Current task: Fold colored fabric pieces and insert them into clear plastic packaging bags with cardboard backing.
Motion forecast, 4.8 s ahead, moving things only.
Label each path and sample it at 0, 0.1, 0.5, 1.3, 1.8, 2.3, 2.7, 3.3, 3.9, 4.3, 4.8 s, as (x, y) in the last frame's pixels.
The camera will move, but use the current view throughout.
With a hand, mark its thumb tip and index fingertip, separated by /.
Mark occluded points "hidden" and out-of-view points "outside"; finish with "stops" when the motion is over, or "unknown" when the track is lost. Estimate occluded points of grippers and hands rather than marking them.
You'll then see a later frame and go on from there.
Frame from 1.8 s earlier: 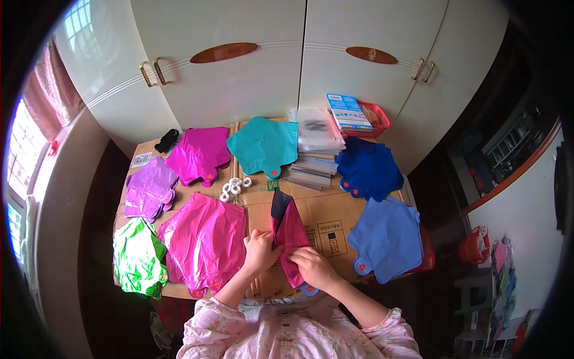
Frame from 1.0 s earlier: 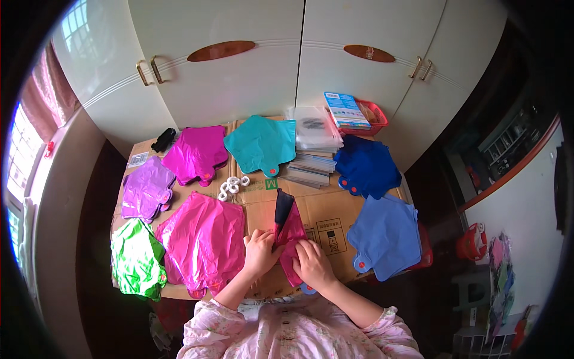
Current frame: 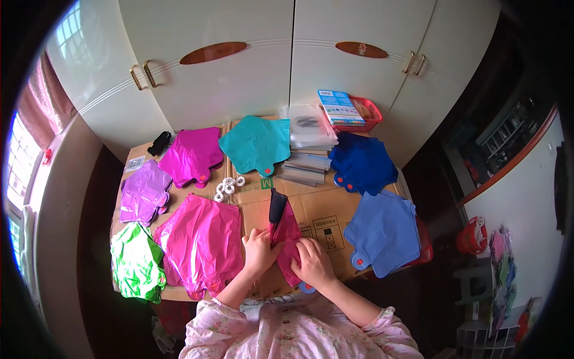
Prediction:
folded pink and navy foil bundle: (286, 236) (286, 236) (285, 238) (286, 245) (287, 244) (287, 249) (288, 249) (288, 253) (299, 262) stops
left hand: (283, 244)/(273, 240) (283, 246)/(276, 237) (281, 247)/(274, 244) (272, 251)/(268, 249) (278, 250)/(270, 249) (275, 253)/(274, 247) (273, 251)/(271, 247) (274, 252)/(276, 247) (274, 262)/(281, 246) (272, 266)/(282, 248) (268, 268)/(281, 248)

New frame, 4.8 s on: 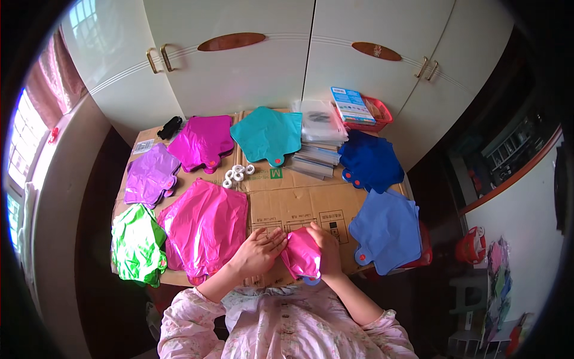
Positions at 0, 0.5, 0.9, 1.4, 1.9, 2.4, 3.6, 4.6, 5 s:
folded pink and navy foil bundle: (302, 254) (304, 258) (303, 258) (302, 258) (301, 258) (301, 258) (295, 267) (291, 258) (294, 255)
left hand: (271, 257)/(286, 238) (273, 257)/(288, 239) (272, 257)/(285, 241) (267, 259)/(278, 243) (290, 285)/(295, 262) (289, 286)/(294, 264) (280, 274)/(278, 270) (273, 256)/(273, 255) (281, 252)/(282, 251)
right hand: (306, 249)/(310, 228) (309, 240)/(297, 236) (308, 241)/(297, 237) (308, 242)/(297, 237) (307, 244)/(296, 237) (313, 257)/(298, 249) (311, 269)/(309, 261) (307, 251)/(306, 246) (308, 245)/(311, 243)

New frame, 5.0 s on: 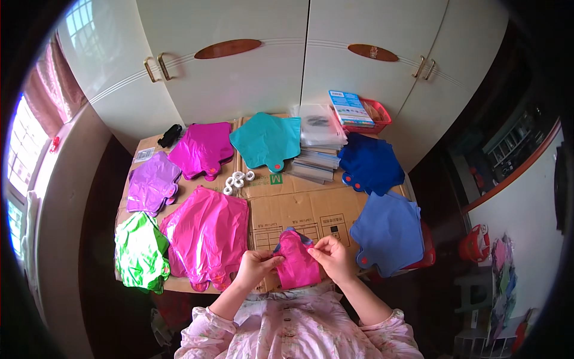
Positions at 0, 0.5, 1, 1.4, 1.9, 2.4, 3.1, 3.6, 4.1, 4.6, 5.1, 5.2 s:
left hand: (282, 258)/(283, 257) (279, 247)/(282, 250) (278, 255)/(278, 250) (289, 249)/(282, 243) (289, 247)/(288, 240) (285, 249)/(278, 243) (284, 263)/(283, 258) (283, 267)/(282, 262) (281, 269)/(283, 258) (281, 268)/(284, 252) (280, 274)/(285, 260) (278, 274)/(284, 260)
right hand: (309, 250)/(311, 247) (308, 244)/(307, 244) (310, 238)/(309, 236) (312, 239)/(311, 237) (312, 239)/(310, 236) (314, 238)/(312, 236) (312, 239)/(311, 236) (306, 249)/(303, 242) (306, 251)/(304, 243) (300, 256)/(303, 246) (302, 259)/(298, 246) (303, 259)/(299, 245)

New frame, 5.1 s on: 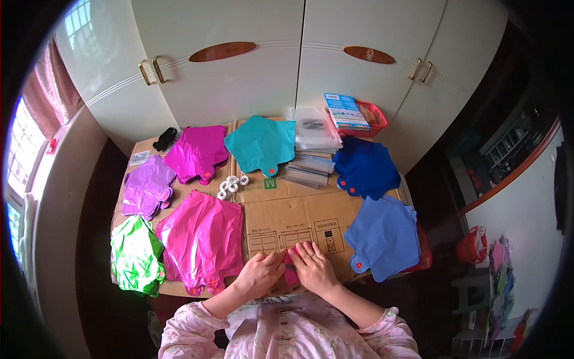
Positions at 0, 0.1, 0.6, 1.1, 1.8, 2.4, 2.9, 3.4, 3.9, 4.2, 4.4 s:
left hand: (275, 278)/(280, 264) (273, 279)/(278, 265) (283, 283)/(282, 261) (291, 198)/(300, 180) (288, 203)/(296, 185) stops

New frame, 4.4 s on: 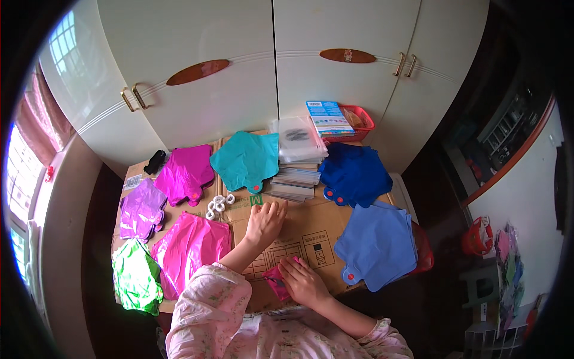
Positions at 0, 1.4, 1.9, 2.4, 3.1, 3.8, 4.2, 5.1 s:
folded pink and navy foil bundle: (282, 279) (288, 259) (277, 255) (274, 263) (276, 262) (276, 261) (276, 261) (277, 269)
cardboard backing card with blue flap: (287, 196) (273, 232) (274, 251) (275, 254) stops
left hand: (277, 218)/(285, 200) (265, 263)/(268, 251) (257, 288)/(258, 281) (271, 295)/(266, 278) (279, 298)/(272, 275) (282, 303)/(281, 277) (282, 303)/(280, 277) (290, 306)/(284, 281)
right hand: (286, 281)/(282, 266) (294, 266)/(298, 260) (276, 255)/(275, 247) (272, 264)/(273, 248) (279, 265)/(282, 248) (287, 264)/(268, 249) (285, 258)/(269, 248) (271, 269)/(261, 263)

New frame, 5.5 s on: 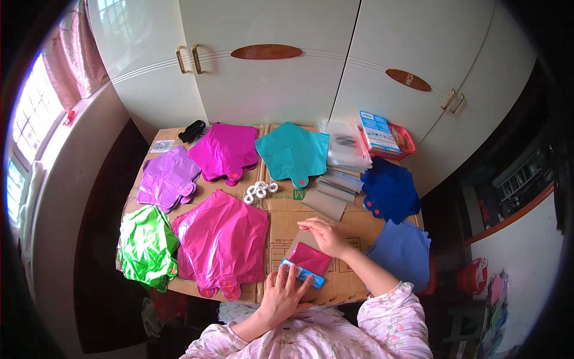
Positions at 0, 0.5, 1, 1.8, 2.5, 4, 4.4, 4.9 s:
folded pink and navy foil bundle: (309, 261) (304, 262) (305, 262) (304, 267) (304, 265) (303, 261) (304, 261) (297, 252)
cardboard backing card with blue flap: (310, 253) (303, 253) (305, 254) (304, 255) (304, 255) (304, 251) (305, 250) (300, 240)
small white ribbon roll: hidden (261, 189) (277, 207) (304, 253) hidden hidden hidden hidden
clear plastic packaging bag: (347, 144) (347, 144) (347, 144) (347, 144) (347, 144) (344, 144) (345, 146) (349, 223)
left hand: (309, 304)/(311, 276) (317, 304)/(310, 277) (316, 304)/(311, 276) (315, 304)/(310, 277) (314, 304)/(310, 276) (304, 287)/(308, 273) (306, 283)/(309, 274) (298, 275)/(301, 264)
right hand: (309, 229)/(300, 222) (264, 195)/(261, 189) (278, 210)/(282, 208) (303, 256)/(306, 245) (306, 256)/(304, 253) (348, 166)/(345, 159) (361, 153)/(362, 152) (331, 251)/(334, 247)

